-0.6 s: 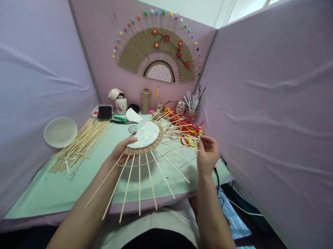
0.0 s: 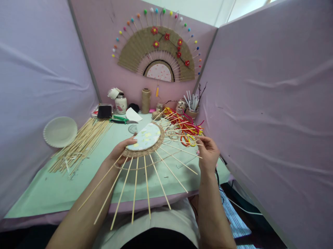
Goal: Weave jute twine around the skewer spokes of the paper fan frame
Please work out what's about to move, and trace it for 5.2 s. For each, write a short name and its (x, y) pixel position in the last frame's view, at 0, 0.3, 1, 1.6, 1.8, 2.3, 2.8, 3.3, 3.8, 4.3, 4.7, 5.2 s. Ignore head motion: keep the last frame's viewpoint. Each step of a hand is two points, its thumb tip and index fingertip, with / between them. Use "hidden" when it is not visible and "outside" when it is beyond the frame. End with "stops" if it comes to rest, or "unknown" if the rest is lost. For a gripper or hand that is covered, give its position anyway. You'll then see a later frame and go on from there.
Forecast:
paper fan frame with skewer spokes: (147, 141) (147, 141) (147, 142) (148, 142) (145, 137) (143, 134) (143, 134) (145, 136) (147, 138) (150, 140) stops
pink hot glue gun: (210, 161) (210, 161) (210, 161) (210, 161) (207, 158) (204, 154) (217, 151) (224, 144) (209, 148) (202, 151) (196, 150) (195, 150)
jute twine strand: (180, 140) (179, 140) (179, 141) (177, 145) (174, 140) stops
left hand: (139, 142)/(145, 135) (139, 142)/(146, 135) (139, 142)/(147, 134) (141, 142)/(147, 134) (139, 138)/(144, 130) (137, 135)/(142, 129) (137, 135)/(142, 130) (140, 137)/(144, 131) (142, 138)/(147, 132) (144, 141)/(148, 134) stops
right hand: (198, 139)/(198, 138) (197, 139)/(197, 140) (196, 139)/(197, 141) (180, 144)/(182, 143) (194, 146)/(196, 142) (204, 159)/(208, 155) (216, 151)/(215, 152) (226, 148)/(216, 149) (212, 152)/(199, 153) (202, 153)/(196, 167) (197, 152)/(191, 160) (197, 152)/(191, 159)

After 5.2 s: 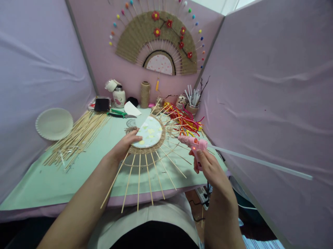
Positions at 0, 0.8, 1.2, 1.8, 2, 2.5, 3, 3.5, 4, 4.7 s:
paper fan frame with skewer spokes: (149, 136) (149, 136) (149, 136) (149, 136) (149, 136) (149, 136) (143, 130) (144, 130) (150, 137) (152, 140)
pink hot glue gun: (196, 146) (195, 146) (195, 146) (195, 146) (196, 146) (197, 146) (223, 140) (199, 149) (207, 158) (207, 158)
jute twine strand: (172, 136) (172, 136) (172, 136) (172, 136) (172, 136) (172, 136) (172, 136) (172, 136) (177, 136) (179, 141)
left hand: (144, 137)/(147, 130) (144, 137)/(148, 129) (144, 137)/(148, 130) (144, 137)/(148, 129) (144, 137)/(148, 130) (144, 137)/(148, 129) (138, 130)/(143, 125) (137, 132)/(142, 127) (141, 137)/(150, 130) (143, 139)/(151, 132)
right hand: (197, 147)/(190, 155) (196, 148)/(190, 156) (196, 148)/(191, 156) (196, 148)/(191, 157) (196, 148)/(191, 158) (197, 149)/(192, 157) (218, 144)/(213, 149) (198, 149)/(202, 145) (188, 138)/(185, 134) (184, 138)/(182, 144)

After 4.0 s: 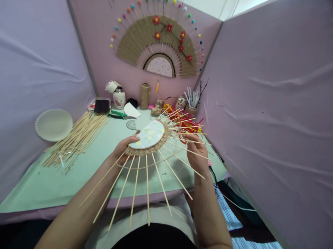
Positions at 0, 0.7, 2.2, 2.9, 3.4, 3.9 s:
jute twine strand: (177, 138) (179, 143) stops
right hand: (188, 140)/(185, 136) (184, 139)/(182, 146) (183, 144)/(183, 145) (183, 148)/(190, 141) (180, 149)/(184, 145) (181, 148)/(183, 145)

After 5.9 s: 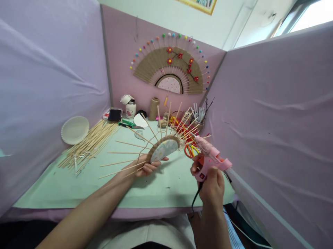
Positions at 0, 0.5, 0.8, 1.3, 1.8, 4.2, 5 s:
paper fan frame with skewer spokes: (163, 147) (163, 146) (160, 144) (159, 143) (159, 142) (159, 143) (160, 150)
pink hot glue gun: (211, 157) (201, 154) (206, 152) (209, 150) (205, 154) (215, 155) (186, 152)
left hand: (157, 158)/(167, 157) (156, 156)/(167, 156) (155, 154)/(165, 152) stops
right hand: (211, 162)/(198, 159) (205, 159)/(189, 158) (205, 155)/(197, 156) (209, 153)/(202, 155) (208, 154)/(196, 154) (201, 155)/(201, 158) (176, 156)/(174, 158)

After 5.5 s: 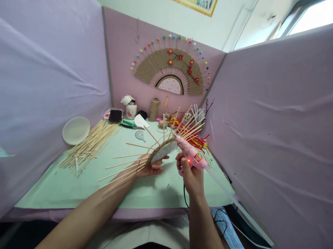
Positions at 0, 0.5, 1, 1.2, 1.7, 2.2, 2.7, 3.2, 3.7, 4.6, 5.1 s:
pink hot glue gun: (191, 154) (191, 155) (191, 155) (192, 155) (192, 155) (192, 155) (191, 155) (191, 155) (191, 155) (198, 163) (202, 167)

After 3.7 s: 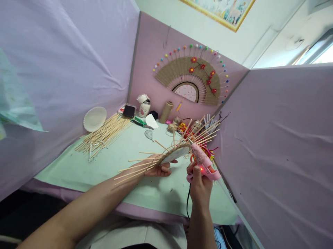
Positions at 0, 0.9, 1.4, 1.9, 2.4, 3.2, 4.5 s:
paper fan frame with skewer spokes: (174, 153) (172, 148) (174, 153) (178, 160) (180, 161) (180, 161) (180, 157)
pink hot glue gun: (204, 163) (218, 173) (224, 178) stops
jute twine strand: hidden (185, 150) (185, 150) (194, 167) (195, 169) (195, 169) (197, 166)
left hand: (170, 157)/(176, 162) (167, 153)/(173, 157) (170, 154)/(174, 158) (173, 157)/(174, 159) (174, 156)/(174, 159) (174, 157)/(175, 160) (172, 153)/(173, 153)

